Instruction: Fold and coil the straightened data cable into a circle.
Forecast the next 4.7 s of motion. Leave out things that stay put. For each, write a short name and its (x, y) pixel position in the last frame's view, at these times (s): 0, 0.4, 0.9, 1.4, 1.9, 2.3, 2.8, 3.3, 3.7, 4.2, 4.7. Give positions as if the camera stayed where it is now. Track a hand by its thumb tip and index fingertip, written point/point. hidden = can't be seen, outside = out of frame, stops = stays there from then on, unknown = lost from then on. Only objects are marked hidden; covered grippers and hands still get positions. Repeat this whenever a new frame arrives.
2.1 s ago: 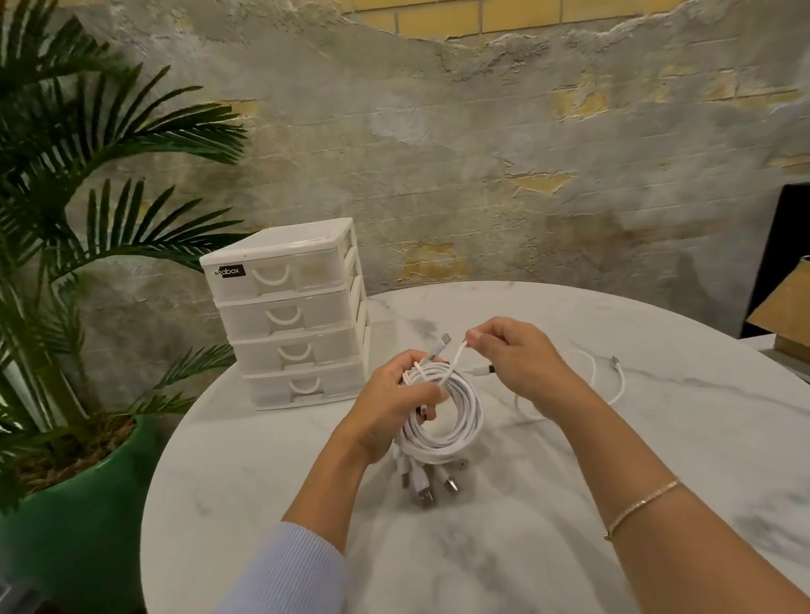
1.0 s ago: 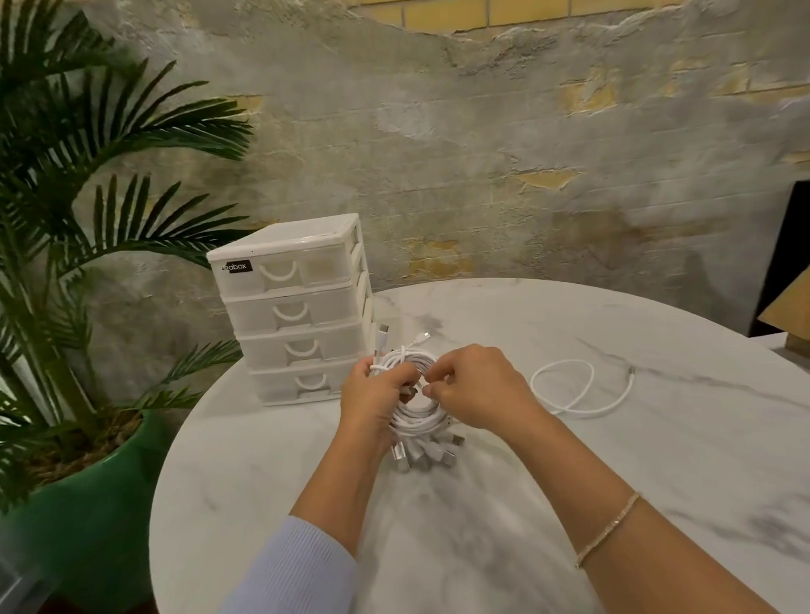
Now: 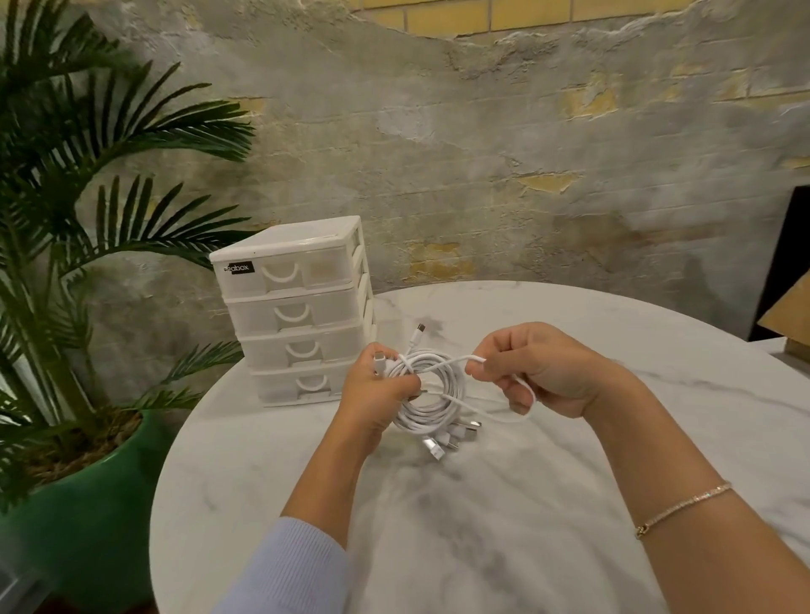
coiled bundle of white USB cables: (425, 394) (421, 391) (424, 392) (475, 434) (450, 404) (412, 385) (412, 391) (420, 386) (418, 381) (406, 385) (407, 387)
left hand: (420, 391)/(402, 366) (419, 369)/(395, 366) (409, 374)/(401, 367) (490, 429)/(466, 393) (464, 391)/(428, 370) (415, 363)/(392, 361) (412, 375)/(394, 363) (423, 356)/(428, 360) (427, 364)/(412, 345) (415, 360)/(394, 346) (415, 361)/(395, 352)
right hand: (470, 376)/(479, 376) (509, 367)/(526, 358) (536, 315)/(567, 332) (484, 336)/(531, 334) (475, 375)/(482, 357) (438, 418)/(450, 427) (534, 326)/(560, 323) (427, 374)/(431, 390) (437, 370)/(447, 382) (539, 397)/(580, 417) (469, 344)/(496, 333)

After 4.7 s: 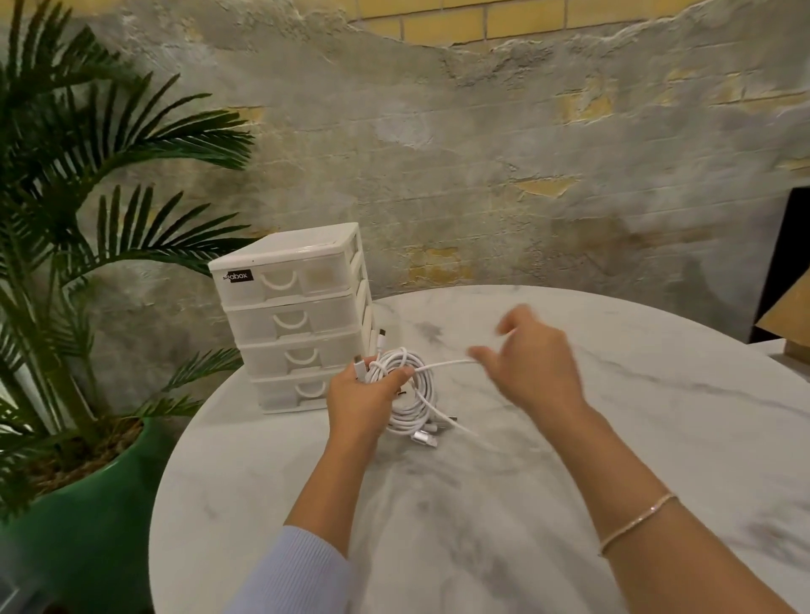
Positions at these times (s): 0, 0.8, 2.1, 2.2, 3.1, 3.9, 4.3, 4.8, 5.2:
coiled bundle of white USB cables: (405, 394) (413, 401) (407, 377) (416, 380) (427, 389) (409, 380) (406, 385) (427, 414) (450, 431)
left hand: (413, 368)/(393, 358) (417, 378)/(409, 368) (419, 366)/(405, 350) (427, 368)/(427, 353) (423, 404)/(440, 364) (388, 374)/(398, 344) (385, 374)/(389, 354) (418, 403)/(434, 392) (445, 410)/(476, 385)
right hand: (467, 350)/(493, 338) (452, 356)/(454, 357) (424, 371)/(417, 380) (433, 368)/(430, 377) (435, 396)/(456, 408) (438, 419)/(463, 418) (481, 390)/(484, 395) (526, 310)/(538, 316) (493, 377)/(507, 376)

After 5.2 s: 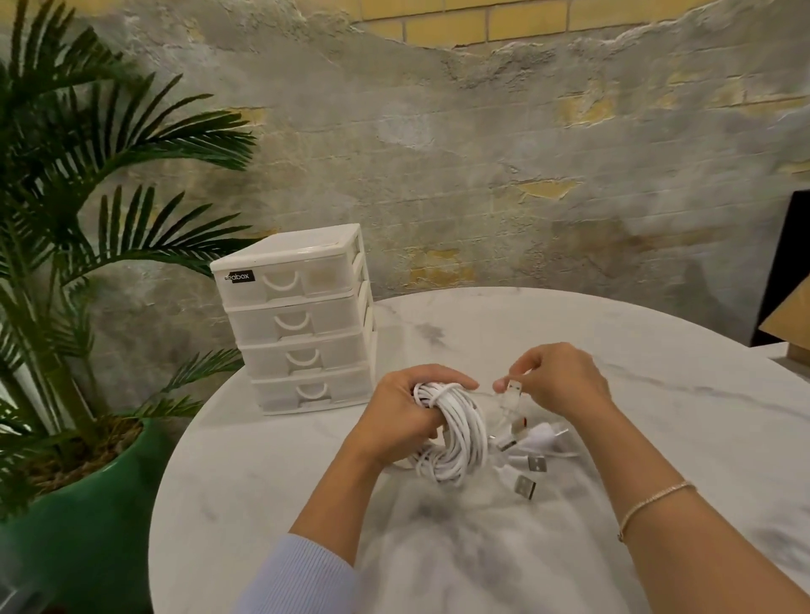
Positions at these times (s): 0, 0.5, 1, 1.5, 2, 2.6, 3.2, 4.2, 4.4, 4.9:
coiled bundle of white USB cables: (452, 433) (401, 396) (417, 382) (424, 382) (423, 382) (408, 406) (423, 406) (403, 399) (420, 414) (455, 438)
left hand: (447, 412)/(478, 388) (383, 375)/(391, 366) (423, 377)/(414, 365) (429, 364)/(432, 371) (426, 359)/(441, 363) (419, 404)/(441, 382) (435, 414)/(450, 367) (409, 392)/(403, 365) (428, 410)/(415, 376) (453, 441)/(446, 394)
right hand: (495, 379)/(510, 378) (402, 405)/(403, 414) (429, 369)/(410, 370) (416, 363)/(419, 367) (427, 367)/(432, 377) (399, 391)/(411, 394) (420, 429)/(453, 420) (491, 347)/(493, 344) (500, 330)/(505, 321) (466, 350)/(477, 356)

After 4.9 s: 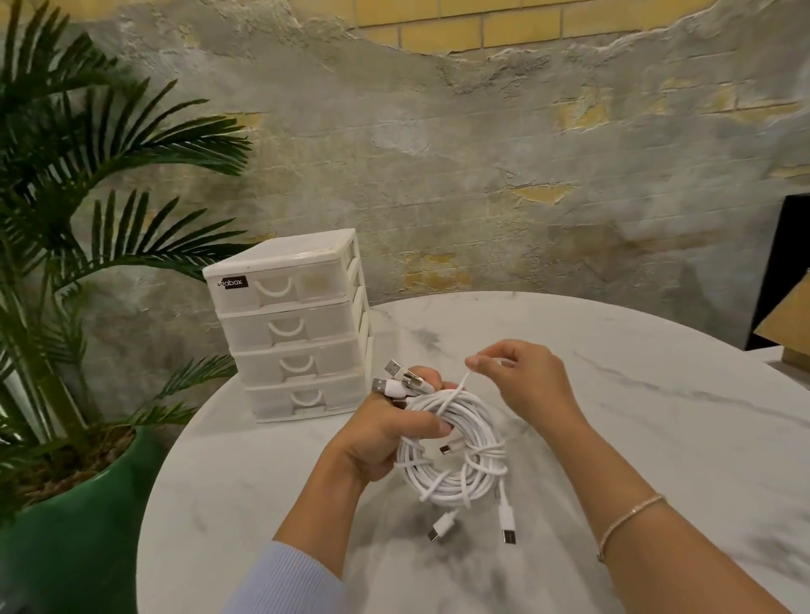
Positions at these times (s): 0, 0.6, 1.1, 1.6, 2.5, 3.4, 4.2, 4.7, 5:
coiled bundle of white USB cables: (451, 446) (441, 448) (412, 410) (419, 411) (439, 426) (433, 410) (414, 393) (426, 397) (426, 403)
left hand: (448, 449)/(441, 401) (448, 435)/(450, 410) (425, 393)/(411, 382) (436, 387)/(419, 374) (426, 417)/(450, 385) (423, 387)/(424, 367) (423, 378)/(413, 360) (434, 385)/(422, 366) (434, 387)/(419, 369)
right hand: (462, 356)/(472, 362) (446, 427)/(449, 425) (413, 407)/(415, 410) (425, 405)/(451, 410) (493, 332)/(503, 351) (465, 414)/(457, 418) (417, 381)/(412, 382) (430, 399)/(451, 408) (441, 391)/(448, 411)

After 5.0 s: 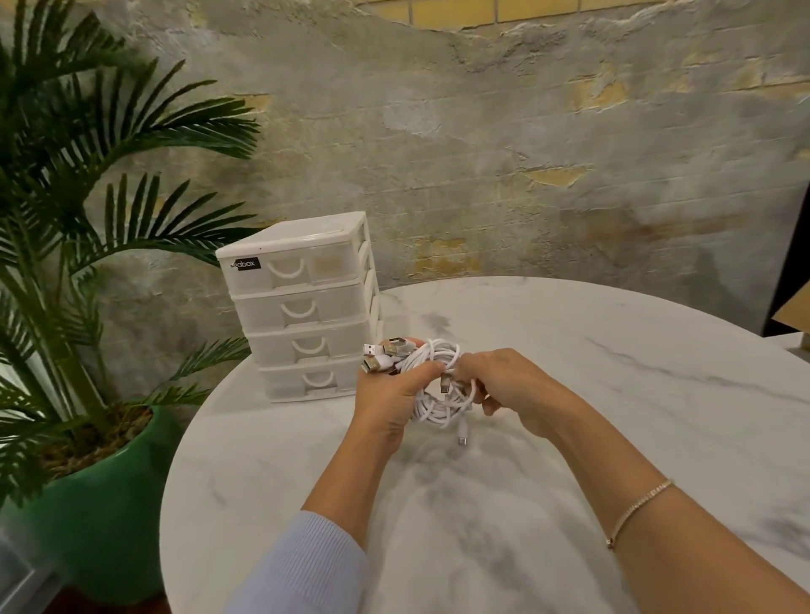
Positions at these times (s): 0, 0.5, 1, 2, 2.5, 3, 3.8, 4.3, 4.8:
coiled bundle of white USB cables: (438, 384) (434, 386) (437, 377) (451, 383) (462, 412) (468, 420) (482, 421) (495, 422) (486, 425)
left hand: (446, 369)/(431, 350) (426, 370)/(428, 357) (430, 359)/(438, 345) (441, 368)/(450, 353) (440, 392)/(446, 398) (451, 396)/(455, 383) (473, 396)/(482, 394) (500, 409)/(493, 417) (471, 416)/(466, 431)
right hand: (453, 372)/(459, 392) (472, 344)/(479, 364) (455, 336)/(440, 365) (450, 347)/(450, 353) (474, 396)/(481, 393) (479, 395)/(477, 403) (478, 377)/(483, 382) (486, 388)/(489, 389) (477, 398)/(485, 396)

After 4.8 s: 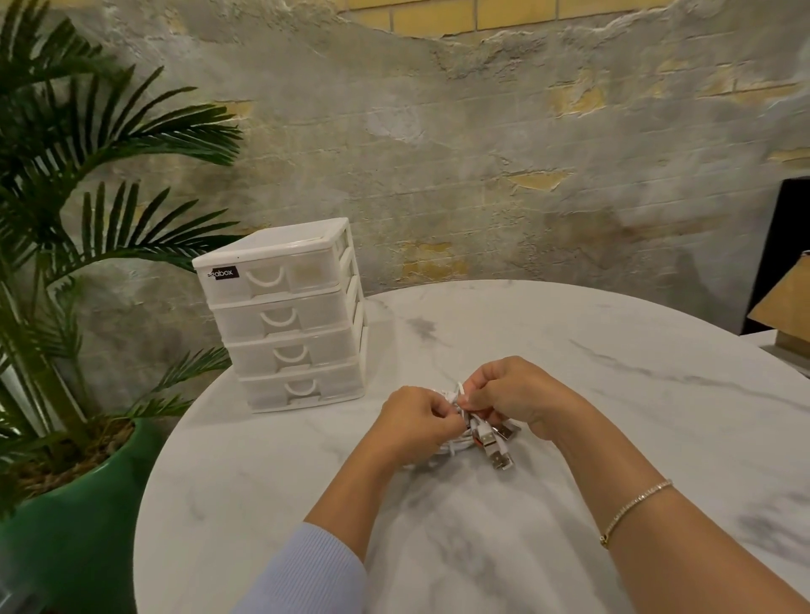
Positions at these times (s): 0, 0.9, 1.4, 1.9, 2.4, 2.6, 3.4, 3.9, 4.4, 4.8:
coiled bundle of white USB cables: (468, 430) (470, 432) (471, 430) (468, 433) (458, 433) (458, 433) (463, 432) (460, 430) (452, 397) (447, 413)
left hand: (453, 422)/(449, 438) (461, 436)/(460, 427) (458, 431)/(463, 431) (456, 428)/(457, 431) (456, 425)/(458, 426) (458, 452)/(452, 414) (470, 446)/(466, 427) (466, 441)/(463, 425) (457, 397)/(446, 395) (435, 364)/(446, 382)
right hand: (460, 404)/(467, 402) (469, 423)/(475, 411) (467, 417)/(473, 406) (468, 426)/(472, 410) (460, 432)/(462, 420) (452, 435)/(460, 419) (453, 433)/(465, 427) (454, 422)/(467, 418) (435, 374)/(445, 368) (438, 388)/(444, 390)

